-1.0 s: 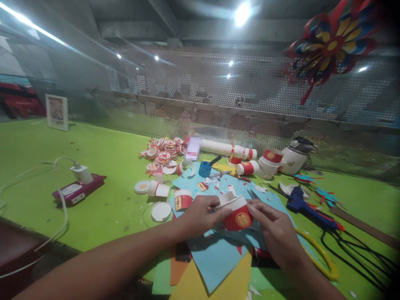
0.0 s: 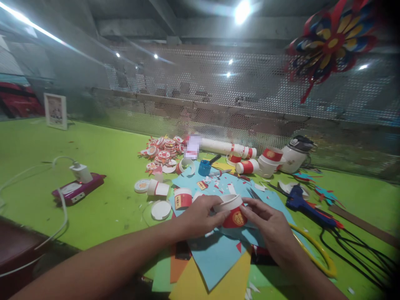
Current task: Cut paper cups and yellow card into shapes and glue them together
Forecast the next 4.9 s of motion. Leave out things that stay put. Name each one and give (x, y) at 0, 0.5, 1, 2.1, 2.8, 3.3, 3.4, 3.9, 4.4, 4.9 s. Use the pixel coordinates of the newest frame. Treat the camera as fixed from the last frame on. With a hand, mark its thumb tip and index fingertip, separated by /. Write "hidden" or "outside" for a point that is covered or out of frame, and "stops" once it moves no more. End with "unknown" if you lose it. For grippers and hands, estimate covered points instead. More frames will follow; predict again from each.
cut red and white paper cup: (233, 212) (234, 217) (234, 213) (234, 213) (232, 214) (234, 212) (235, 214) (244, 221) (244, 219) (241, 214)
left hand: (226, 214)/(223, 218) (229, 217)/(223, 219) (225, 221)/(230, 215) (227, 214)/(221, 218) (229, 210)/(230, 206) (229, 209)/(223, 211) (230, 215)/(222, 217) (235, 233)/(227, 234) (234, 237)/(231, 231) (231, 226)/(225, 221)
right hand: (242, 206)/(239, 201) (241, 205)/(236, 206) (244, 203)/(242, 211) (245, 202)/(242, 209) (249, 200)/(249, 208) (253, 200)/(252, 206) (249, 201)/(250, 207) (244, 205)/(239, 205) unknown

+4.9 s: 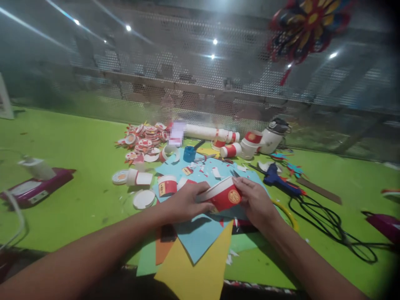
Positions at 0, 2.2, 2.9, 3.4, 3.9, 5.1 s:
cut red and white paper cup: (224, 194) (255, 170) stops
long yellow card offcut: (209, 152) (235, 141) (229, 248) (237, 245) (243, 252) (237, 261)
left hand: (212, 206)/(207, 203) (210, 195)/(211, 200) (212, 228)/(211, 222) (211, 247)/(209, 238) (230, 245)/(226, 235) (210, 275)/(212, 251)
right hand: (230, 179)/(230, 185) (233, 141)/(229, 141) (269, 277)/(246, 236) (263, 246)/(256, 234) (264, 251)/(254, 244) outside

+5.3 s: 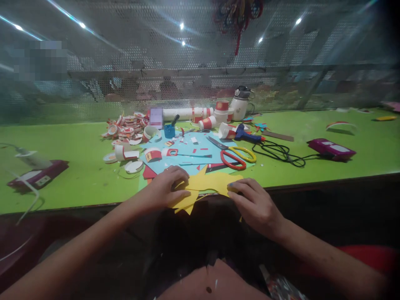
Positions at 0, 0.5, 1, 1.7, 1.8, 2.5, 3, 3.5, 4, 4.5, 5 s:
long yellow card offcut: (209, 182) (205, 182) (200, 183) (203, 180) (203, 180) (202, 180) (202, 180) (199, 180) (197, 181) (201, 180) (200, 179)
left hand: (188, 192)/(187, 187) (186, 186)/(186, 192) (183, 183)/(184, 185) (185, 179)/(183, 183) (185, 180)/(183, 183) (185, 180)/(188, 179) (182, 182)/(184, 176) (181, 181)/(183, 184) (176, 184)/(179, 186) (207, 210)/(205, 187) (201, 208)/(200, 185)
right hand: (236, 198)/(227, 198) (228, 196)/(220, 190) (215, 189)/(209, 188) (219, 179)/(219, 184) (219, 178)/(218, 184) (216, 179)/(210, 175) (222, 178)/(210, 168) (225, 184)/(205, 185) (220, 186)/(202, 186) (219, 188)/(201, 186) (218, 185)/(201, 183)

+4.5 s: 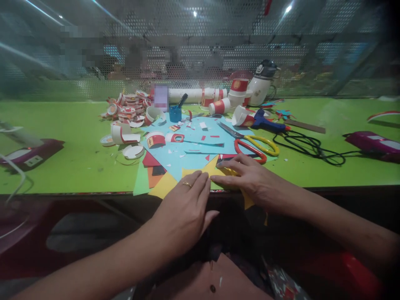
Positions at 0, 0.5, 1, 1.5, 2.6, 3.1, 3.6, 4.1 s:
long yellow card offcut: (211, 173) (211, 172) (209, 175) (209, 176) (220, 176) (214, 175) (216, 176) (211, 187)
left hand: (218, 210)/(217, 183) (210, 206)/(210, 179) (204, 205)/(205, 180) (201, 204)/(204, 180) (189, 206)/(199, 182) (189, 208)/(194, 185) (186, 212)/(187, 188) (173, 220)/(187, 214)
right hand: (233, 184)/(211, 180) (232, 181)/(212, 177) (234, 182)/(214, 178) (233, 183)/(212, 179) (267, 189)/(236, 179) (256, 200)/(221, 184) (251, 185)/(243, 178) (244, 180)/(231, 178)

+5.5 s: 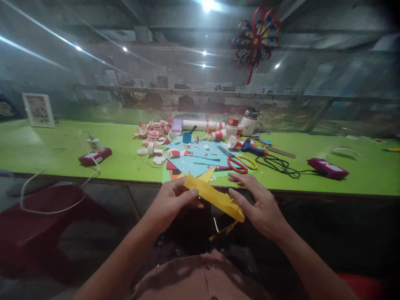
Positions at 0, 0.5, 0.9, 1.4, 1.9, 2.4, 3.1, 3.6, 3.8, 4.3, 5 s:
long yellow card offcut: (213, 196) (228, 219) (231, 205) (216, 170) (206, 170) stops
left hand: (202, 191)/(205, 187) (200, 190)/(197, 168) (203, 194)/(198, 195) (201, 169)/(198, 171) (197, 171)/(199, 173) (201, 172)/(198, 175) (200, 171)/(197, 173) (201, 171)/(197, 173) (201, 171)/(196, 173) (199, 170)/(196, 172) (197, 178)/(201, 179)
right hand: (232, 193)/(229, 178) (214, 198)/(221, 205) (220, 192)/(227, 198) (213, 164)/(212, 166) (209, 172)/(211, 175) (209, 173)/(211, 177) (210, 172)/(210, 174) (210, 172)/(211, 174) (210, 171)/(211, 174) (210, 172)/(212, 173) (214, 175)/(205, 172)

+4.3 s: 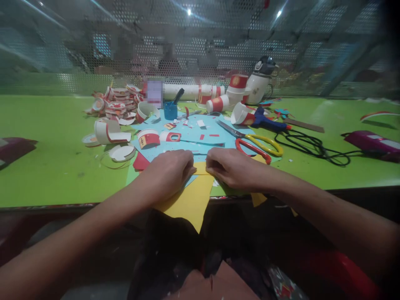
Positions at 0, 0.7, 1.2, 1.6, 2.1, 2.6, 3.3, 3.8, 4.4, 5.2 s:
long yellow card offcut: (202, 169) (205, 169) (204, 170) (213, 168) (220, 168) (224, 166) (218, 168) (223, 167) (223, 169) (219, 169)
left hand: (191, 167)/(187, 170) (189, 185)/(196, 184) (187, 186)/(196, 183) (191, 186)/(191, 190) (183, 187)/(192, 186) (177, 189)/(193, 184) (182, 189)/(193, 185) (184, 188)/(194, 183) (182, 190)/(197, 180) (182, 188)/(197, 179)
right hand: (210, 169)/(213, 172) (218, 174)/(201, 171) (217, 178)/(200, 179) (242, 177)/(218, 177) (265, 177)/(236, 176) (265, 160)/(255, 149) (243, 166)/(235, 152) (265, 164)/(248, 152) (244, 191)/(242, 173) (236, 188)/(236, 167)

